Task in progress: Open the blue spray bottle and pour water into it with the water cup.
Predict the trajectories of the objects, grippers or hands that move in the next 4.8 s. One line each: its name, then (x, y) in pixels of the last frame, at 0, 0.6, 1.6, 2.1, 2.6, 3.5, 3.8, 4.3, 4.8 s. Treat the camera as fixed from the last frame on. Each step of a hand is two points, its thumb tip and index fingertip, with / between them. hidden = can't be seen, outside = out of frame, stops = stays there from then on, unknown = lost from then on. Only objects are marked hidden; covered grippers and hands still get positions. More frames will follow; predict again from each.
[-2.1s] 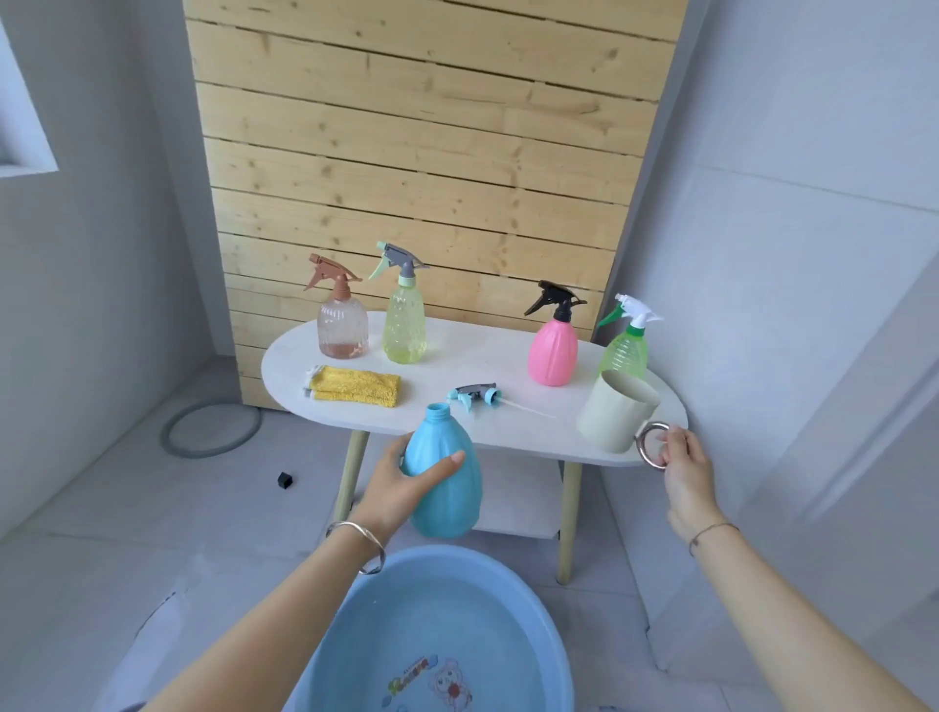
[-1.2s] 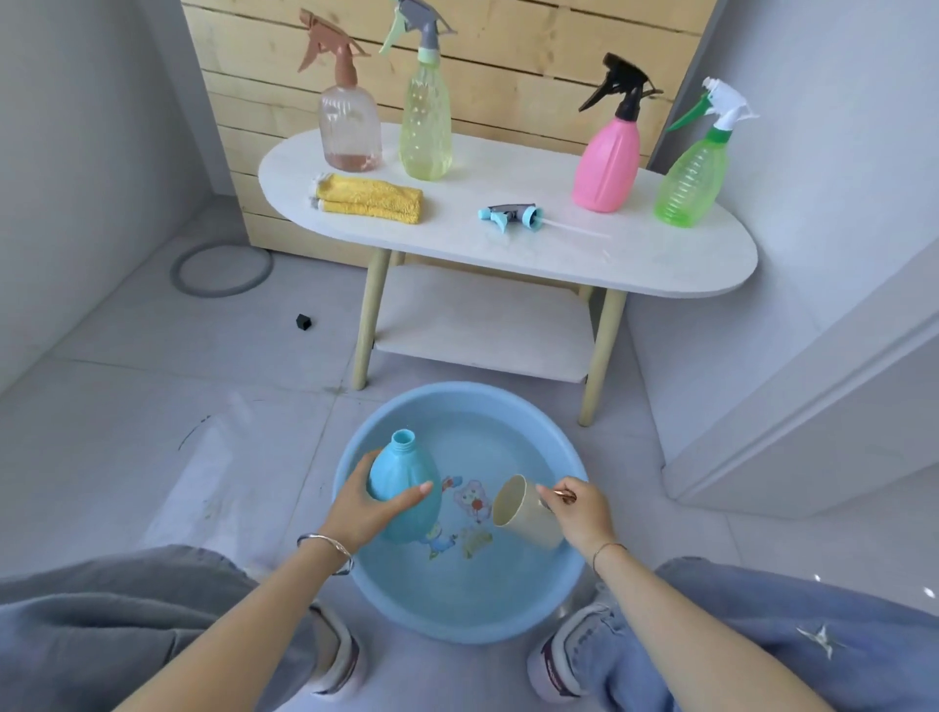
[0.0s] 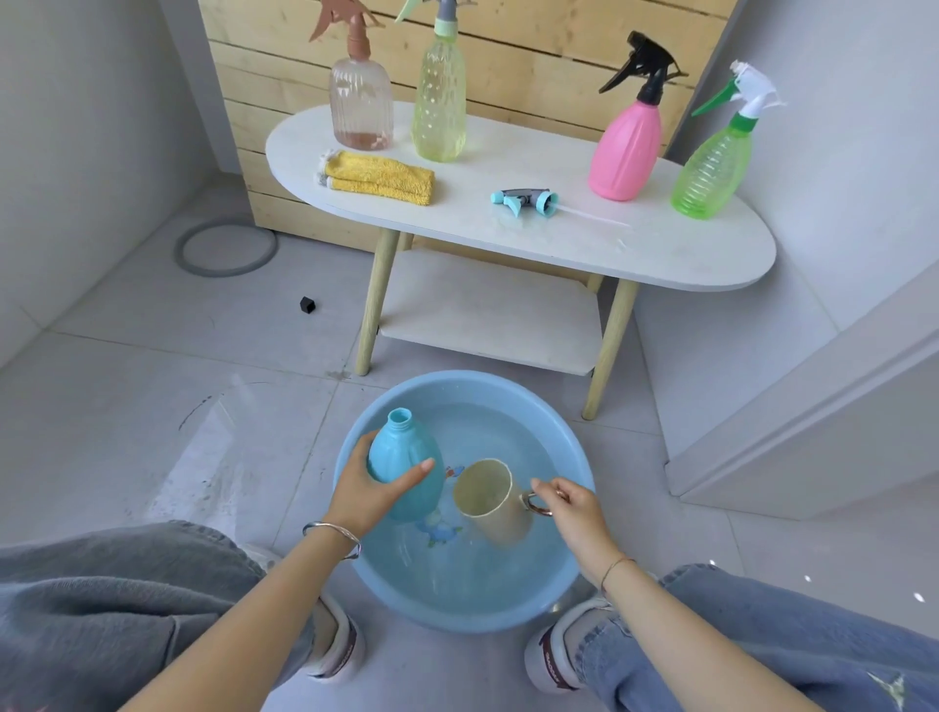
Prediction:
blue spray bottle body: (405, 465) (451, 463) (464, 473) (463, 476) (468, 475) (471, 479) (472, 480) (469, 480) (439, 465)
cream mug with metal ring handle: (493, 501) (545, 427) (556, 427) (555, 423) (551, 421) (541, 417) (537, 414) (525, 410) (538, 415)
left hand: (437, 464)/(398, 434) (481, 476)/(441, 435) (494, 495)/(465, 438) (493, 500)/(463, 443) (497, 498)/(467, 442) (501, 501)/(471, 445) (501, 501)/(471, 445) (501, 500)/(471, 445) (470, 474)/(435, 432)
right hand: (533, 481)/(553, 505) (593, 393)/(627, 417) (579, 390)/(622, 413) (574, 387)/(614, 407) (566, 386)/(608, 400) (547, 392)/(589, 400) (540, 397)/(580, 400) (523, 406)/(556, 409) (568, 387)/(599, 414)

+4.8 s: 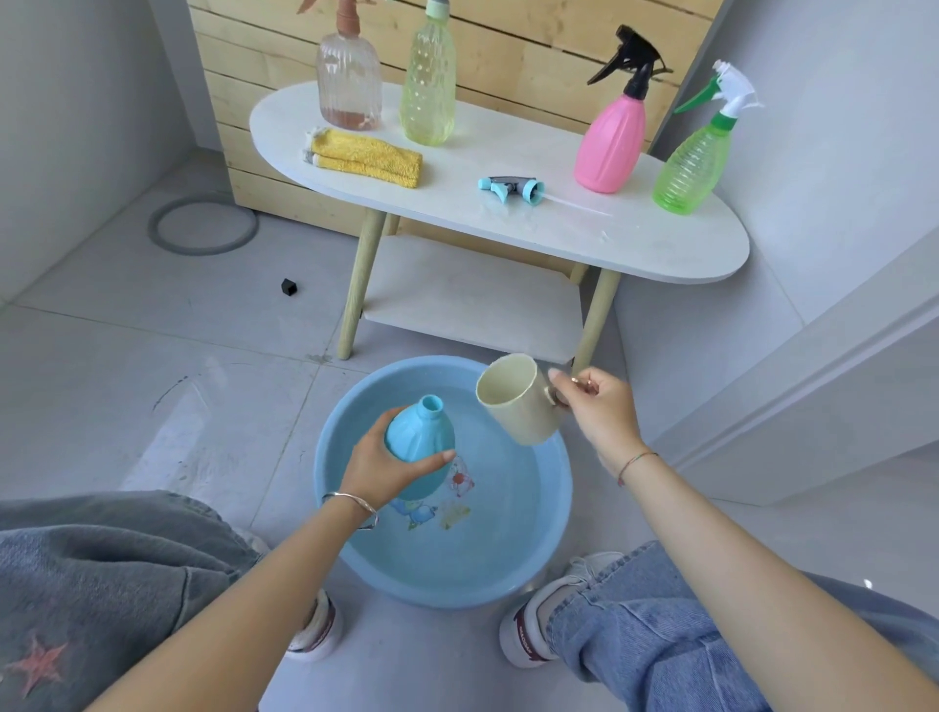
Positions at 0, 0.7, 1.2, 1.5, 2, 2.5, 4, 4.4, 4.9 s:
blue spray bottle body: (421, 445) (384, 433) (379, 430) (381, 424) (436, 423) (462, 449) (459, 452) stops
cream mug with metal ring handle: (519, 398) (487, 504) (458, 502) (475, 451) (539, 381) (546, 404) (542, 388) (531, 392) (517, 384)
left hand: (451, 454)/(418, 413) (416, 436)/(379, 400) (414, 432)/(374, 400) (415, 426)/(373, 394) (471, 434)/(435, 391) (494, 472)/(463, 414) (492, 472)/(458, 418) stops
right hand: (549, 371)/(578, 397) (487, 476)/(506, 493) (487, 488)/(509, 494) (507, 441)/(530, 453) (586, 353)/(624, 372) (577, 371)/(613, 383) (561, 359)/(597, 366) (547, 367)/(586, 369) (526, 377)/(557, 377)

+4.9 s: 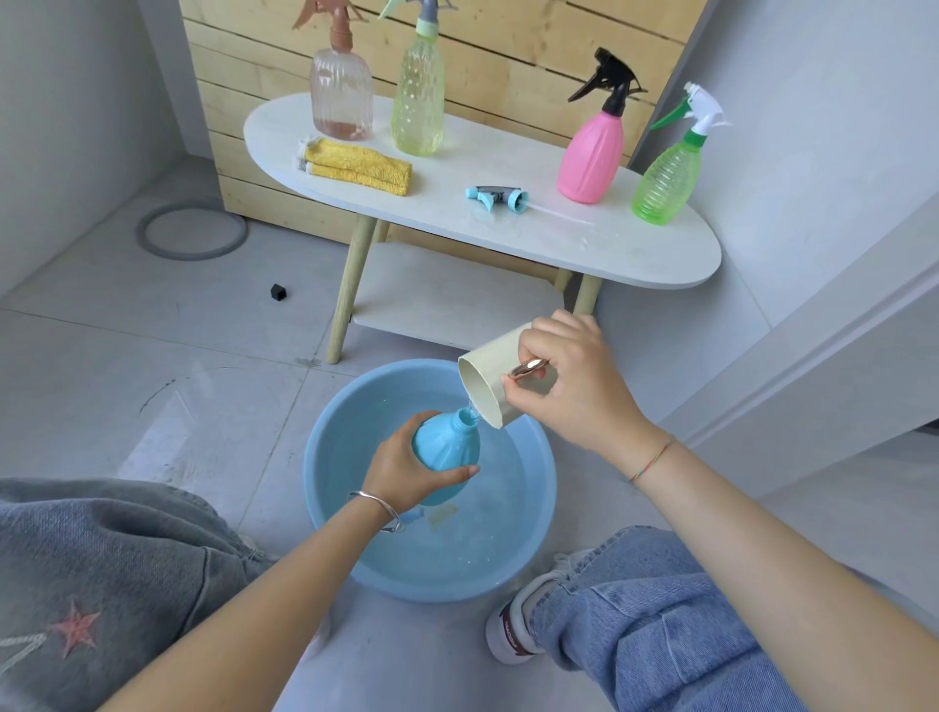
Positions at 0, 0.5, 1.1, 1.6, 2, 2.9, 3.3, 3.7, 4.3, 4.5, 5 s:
blue spray bottle body: (446, 452) (438, 448) (402, 434) (390, 432) (383, 432) (427, 423) (445, 439) (449, 445) stops
cream mug with metal ring handle: (502, 377) (505, 378) (487, 474) (483, 502) (472, 509) (527, 381) (530, 391) (531, 391) (532, 378) (529, 377) (521, 378)
left hand: (477, 468)/(445, 420) (468, 461)/(437, 417) (430, 437)/(397, 402) (419, 434)/(386, 402) (412, 433)/(378, 401) (459, 435)/(425, 394) (476, 454)/(443, 405) (479, 461)/(447, 412) stops
right hand: (510, 372)/(538, 370) (524, 351)/(558, 362) (498, 451)/(519, 462) (484, 487)/(503, 494) (485, 493)/(505, 495) (572, 345)/(606, 362) (565, 349)/(590, 366) (554, 353)/(582, 368) (548, 338)/(585, 348) (543, 337)/(580, 347) (526, 341)/(568, 349)

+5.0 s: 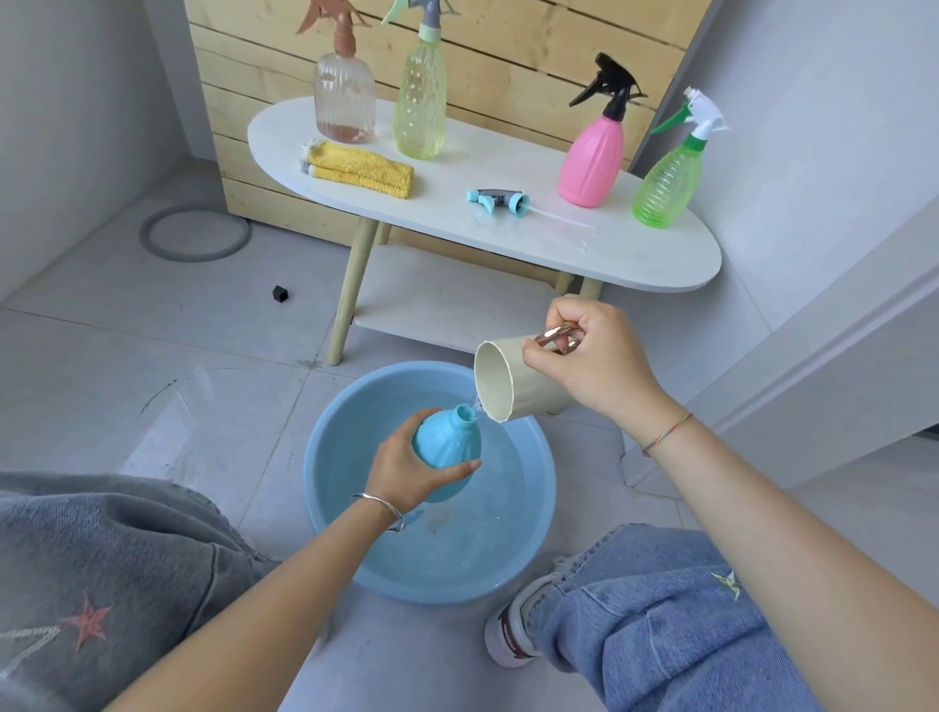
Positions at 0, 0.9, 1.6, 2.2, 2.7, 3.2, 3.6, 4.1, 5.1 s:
blue spray bottle body: (448, 448) (446, 447) (464, 403) (452, 393) (410, 403) (396, 420) (392, 417) (406, 415) (449, 432)
cream mug with metal ring handle: (521, 379) (497, 373) (487, 367) (477, 348) (489, 444) (479, 491) (474, 482) (506, 399) (519, 371)
left hand: (478, 462)/(445, 415) (476, 458)/(442, 414) (495, 405)/(462, 367) (489, 415)/(448, 361) (448, 417)/(407, 373) (426, 434)/(390, 389) (423, 429)/(386, 388) (441, 430)/(400, 384) (477, 461)/(445, 400)
right hand: (526, 343)/(567, 351) (504, 343)/(539, 350) (511, 379)/(492, 395) (501, 366)/(484, 382) (511, 422)/(515, 442) (484, 471)/(489, 484) (493, 467)/(499, 481) (545, 366)/(561, 387) (529, 325)/(569, 336)

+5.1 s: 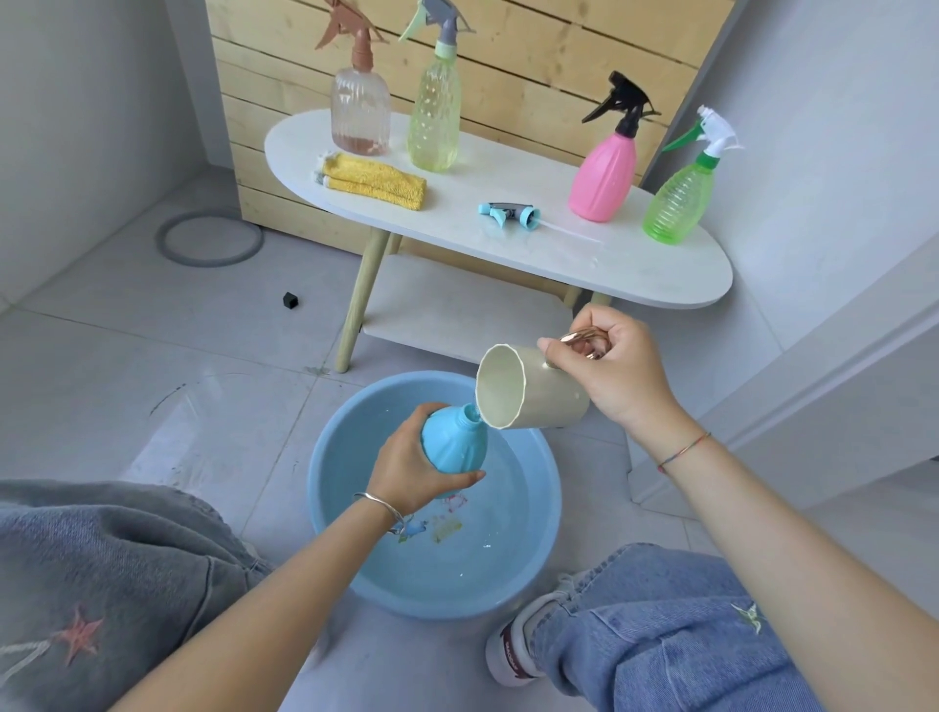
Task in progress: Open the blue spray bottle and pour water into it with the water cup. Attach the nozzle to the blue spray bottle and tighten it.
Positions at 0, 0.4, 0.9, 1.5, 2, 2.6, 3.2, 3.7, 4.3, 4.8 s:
blue spray bottle body: (455, 445) (454, 448) (455, 449) (454, 444) (456, 443) (447, 439) (483, 218) (555, 132) (563, 189) (544, 187)
cream mug with metal ring handle: (528, 386) (527, 381) (512, 378) (514, 372) (499, 371) (520, 353) (638, 220) (692, 192) (652, 229) (643, 214)
left hand: (483, 475)/(452, 413) (482, 478)/(451, 416) (484, 478)/(452, 418) (484, 471)/(449, 413) (486, 470)/(450, 412) (480, 464)/(441, 407) (527, 228)/(481, 196) (601, 136)/(549, 106) (603, 191)/(559, 164) (583, 187)/(539, 161)
right hand: (539, 340)/(580, 353) (536, 338)/(572, 349) (514, 345)/(548, 347) (527, 332)/(561, 341) (499, 347)/(534, 347) (542, 311)/(572, 329) (709, 214)/(728, 234) (748, 196)/(758, 215) (699, 241)/(709, 255) (695, 208)/(712, 214)

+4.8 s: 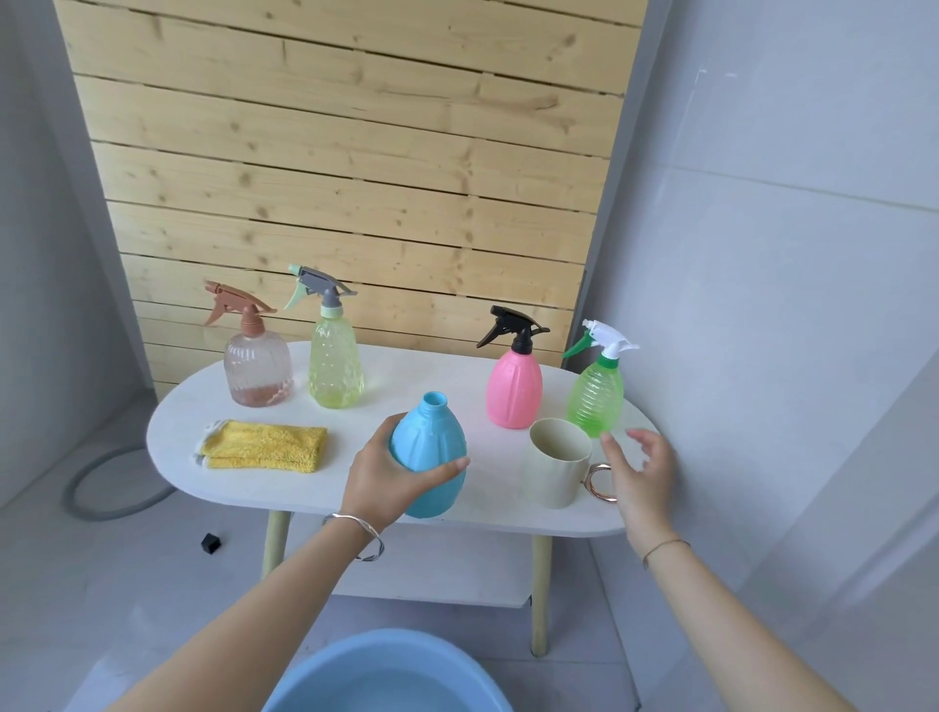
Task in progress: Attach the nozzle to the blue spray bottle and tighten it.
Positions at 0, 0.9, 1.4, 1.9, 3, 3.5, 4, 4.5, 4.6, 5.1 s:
blue spray bottle body: (428, 455) (362, 448) (403, 447) (401, 449) (393, 448) (393, 452) (392, 453) (397, 453) stops
blue and grey spray nozzle: hidden (432, 396) (436, 272) (394, 376) (391, 370) (404, 368) (420, 378) (415, 386) (418, 386) (407, 390)
left hand: (464, 460)/(424, 419) (392, 450)/(362, 415) (430, 456)/(397, 417) (429, 456)/(398, 418) (391, 393)/(364, 371) (382, 346)/(380, 336) (402, 373)/(411, 375) (375, 377)/(401, 382) (399, 410)/(399, 389) (410, 453)/(403, 408)
right hand: (600, 433)/(621, 432) (442, 401)/(444, 408) (433, 292)/(437, 280) (394, 395)/(393, 377) (395, 403)/(393, 390) (377, 401)/(408, 396) (432, 411)/(458, 401) (451, 393)/(433, 390) (432, 408)/(418, 389) (396, 409)/(402, 390)

